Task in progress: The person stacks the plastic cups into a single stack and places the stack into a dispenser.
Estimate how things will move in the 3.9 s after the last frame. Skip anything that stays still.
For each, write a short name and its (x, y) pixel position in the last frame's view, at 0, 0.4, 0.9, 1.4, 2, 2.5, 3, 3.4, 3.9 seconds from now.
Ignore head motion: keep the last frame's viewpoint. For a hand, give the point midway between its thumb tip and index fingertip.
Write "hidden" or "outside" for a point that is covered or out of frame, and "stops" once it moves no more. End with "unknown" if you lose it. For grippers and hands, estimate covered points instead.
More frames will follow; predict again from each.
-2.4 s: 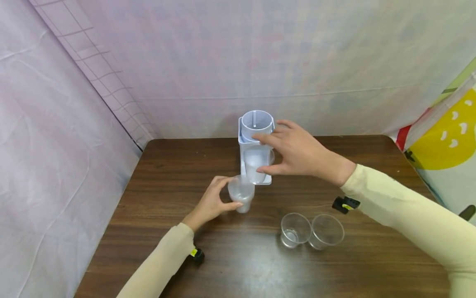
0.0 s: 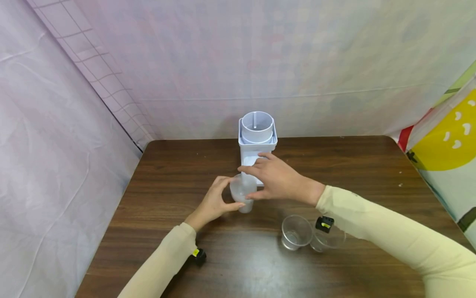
clear plastic cup: (295, 233) (295, 233) (295, 233) (295, 231) (288, 219) (279, 203) (275, 184) (269, 176) (258, 167)
right hand: (250, 183) (263, 184) (287, 212) (293, 227) (287, 215) (280, 197) (275, 179) (268, 170) (258, 162)

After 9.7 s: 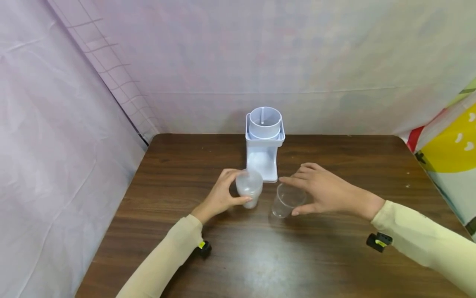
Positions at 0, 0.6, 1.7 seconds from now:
clear plastic cup: (288, 199) (280, 178) (255, 165)
right hand: (292, 195) (282, 173) (258, 160)

